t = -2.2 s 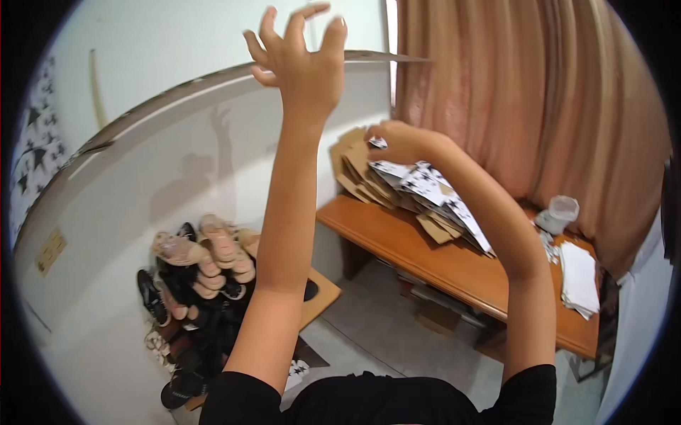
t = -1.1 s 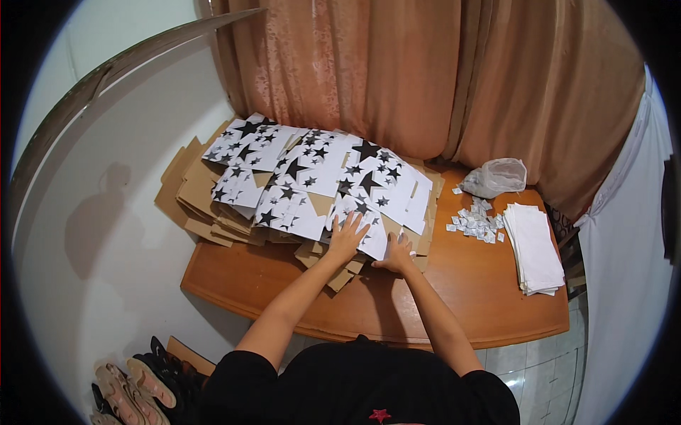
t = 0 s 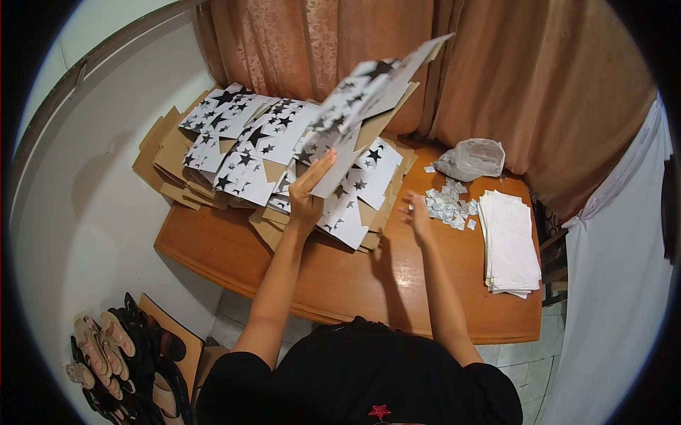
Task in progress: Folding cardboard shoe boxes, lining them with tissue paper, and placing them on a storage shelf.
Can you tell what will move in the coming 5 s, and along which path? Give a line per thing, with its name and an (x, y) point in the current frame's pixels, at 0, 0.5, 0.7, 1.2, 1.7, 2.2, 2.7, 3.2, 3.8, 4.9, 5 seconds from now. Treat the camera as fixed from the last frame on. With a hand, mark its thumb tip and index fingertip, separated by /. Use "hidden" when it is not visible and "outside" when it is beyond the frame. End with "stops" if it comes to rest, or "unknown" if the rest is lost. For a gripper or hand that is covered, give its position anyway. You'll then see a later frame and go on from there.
white shoe box with black stars: (360, 112) (465, 215) (469, 233) (464, 250) (436, 259) (433, 291) (440, 288) (452, 288) (438, 289) (432, 281) (435, 281)
left hand: (329, 175)/(333, 156) (357, 210)/(360, 202) (376, 226)/(380, 218) (386, 245)/(388, 234) (339, 234)/(345, 229) (357, 278)/(360, 269) (354, 266)/(354, 263) (400, 290)/(373, 260) unknown
right hand: (410, 196)/(403, 194) (507, 199)/(505, 196) (509, 208)/(523, 206) (505, 229)/(519, 219) (487, 269)/(494, 252) (498, 313)/(492, 309) (488, 306)/(498, 302) (480, 286)/(489, 276) (475, 281)/(488, 264) (497, 290)/(491, 293) (499, 289)/(490, 290)

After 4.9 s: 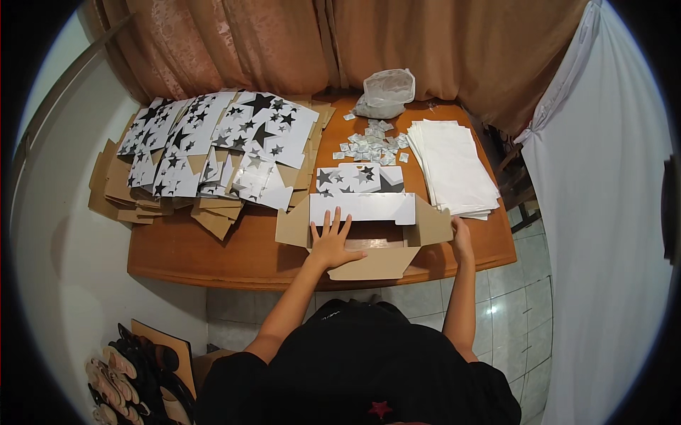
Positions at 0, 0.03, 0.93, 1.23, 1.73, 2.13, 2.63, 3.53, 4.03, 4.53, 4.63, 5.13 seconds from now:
right hand: (447, 217)/(443, 222) (448, 215)/(439, 218) (383, 222)/(403, 193) (379, 220)/(396, 188) (379, 220)/(396, 191) (378, 221)/(395, 191) (379, 211)/(396, 191) (384, 217)/(385, 196) (382, 221)/(383, 195) (381, 217)/(383, 194) (381, 217)/(390, 190) (397, 205)/(406, 189)

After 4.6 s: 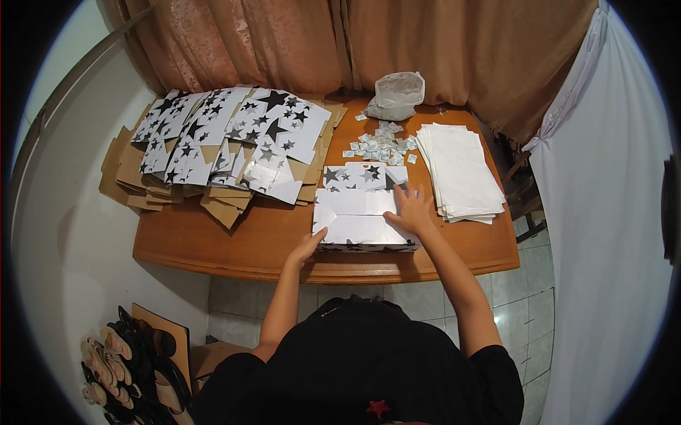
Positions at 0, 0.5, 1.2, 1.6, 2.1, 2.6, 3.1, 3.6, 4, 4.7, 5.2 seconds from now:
white shoe box with black stars: (366, 215) (369, 206) (363, 199) (370, 199) (369, 198) (370, 194) (372, 195) (330, 180) stops
white tissue paper sheet: (460, 171) (460, 171) (460, 171) (460, 171) (460, 171) (460, 171) (460, 171) (461, 172) (462, 178) (387, 178) (379, 191)
left hand: (330, 230)/(321, 229) (337, 226)/(308, 209) (396, 247)/(415, 239) (361, 228)/(358, 213) (381, 234)/(382, 231) (382, 225)/(378, 224) (392, 224)/(388, 215) (444, 221)/(444, 207) (443, 179)/(438, 189) (359, 181)/(362, 174) (348, 206)/(340, 185)
right hand: (388, 216)/(399, 190) (404, 203)/(414, 190) (412, 202)/(409, 206) (420, 203)/(417, 202) (414, 209)/(417, 200) (407, 182)/(420, 162) (422, 188)/(433, 174) (445, 206)/(447, 203) (452, 207)/(455, 204) (400, 204)/(401, 195) (384, 184)/(383, 169)

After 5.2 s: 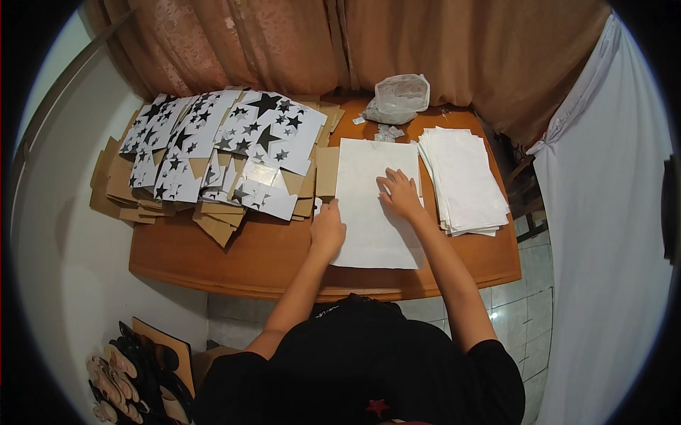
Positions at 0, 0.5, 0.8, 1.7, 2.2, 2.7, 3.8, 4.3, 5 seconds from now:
white tissue paper sheet: (378, 204) (372, 196) (369, 201) (358, 208) (359, 209) (360, 202) (360, 210) (366, 218) (363, 223)
small silica gel packet: hidden hidden hidden (409, 167) (414, 176) (384, 206) (368, 226) hidden hidden
left hand: (345, 222)/(337, 200) (391, 246)/(387, 241) (391, 243)/(389, 247) (389, 203)/(385, 183) (389, 207)/(389, 186) (325, 184)/(315, 174) (329, 203)/(322, 187) (320, 207)/(327, 200) (368, 251)/(364, 242)
right hand: (383, 197)/(382, 180) (382, 197)/(380, 180) (378, 200)/(375, 182) (406, 173)/(409, 164) (412, 177)/(417, 170) (386, 210)/(389, 196) (398, 192)/(399, 186) (410, 201)/(401, 199) (383, 220)/(379, 212)

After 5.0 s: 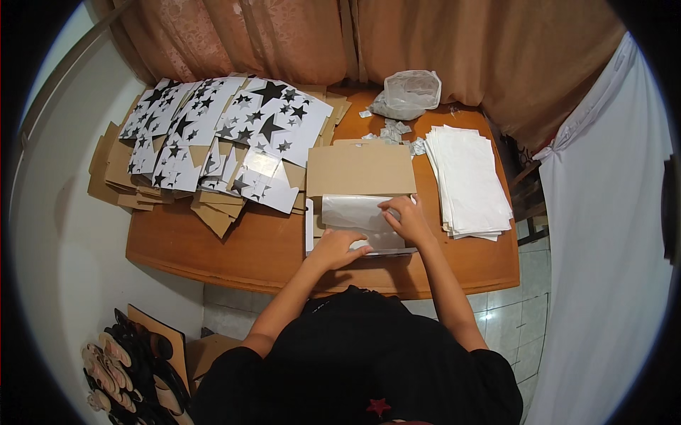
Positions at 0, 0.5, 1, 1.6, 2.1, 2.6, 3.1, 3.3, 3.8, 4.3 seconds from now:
white shoe box with black stars: (361, 204) (362, 208) (364, 212) (365, 222) (372, 204) (376, 193) stops
left hand: (367, 250)/(364, 240) (355, 228)/(350, 216) (299, 202)/(305, 198) (347, 269)/(343, 263) (358, 248)/(353, 230) (364, 235)/(364, 215) (356, 237)/(363, 223) (356, 235)/(363, 222) (350, 215)/(355, 202) (351, 214)/(354, 203)
right hand: (385, 218)/(381, 210) (401, 177)/(409, 167) (449, 180)/(425, 176) (408, 245)/(417, 221) (390, 234)/(404, 214) (392, 220)/(407, 204) (392, 220)/(400, 204) (393, 219)/(398, 205) (395, 225)/(396, 208) (395, 223)/(395, 211)

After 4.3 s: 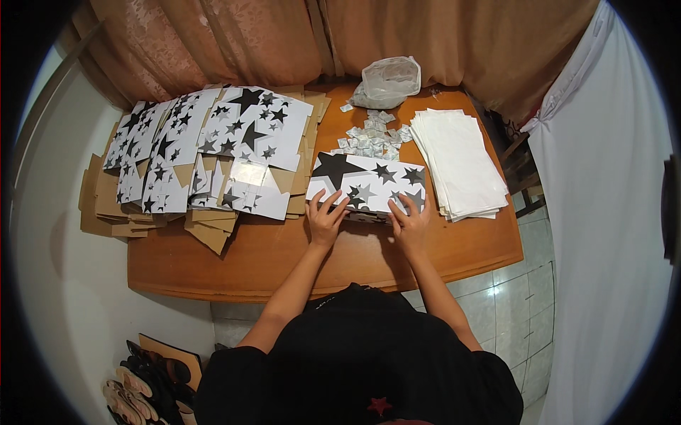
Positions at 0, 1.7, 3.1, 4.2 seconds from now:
white shoe box with black stars: (366, 186) (368, 186) (369, 187) (361, 219)
left hand: (346, 212)/(348, 200) (352, 215)/(349, 204) (359, 212)/(355, 204) (353, 255)/(334, 249)
right hand: (392, 215)/(391, 203) (381, 219)/(381, 212) (370, 214)/(370, 209) (400, 232)/(402, 223)

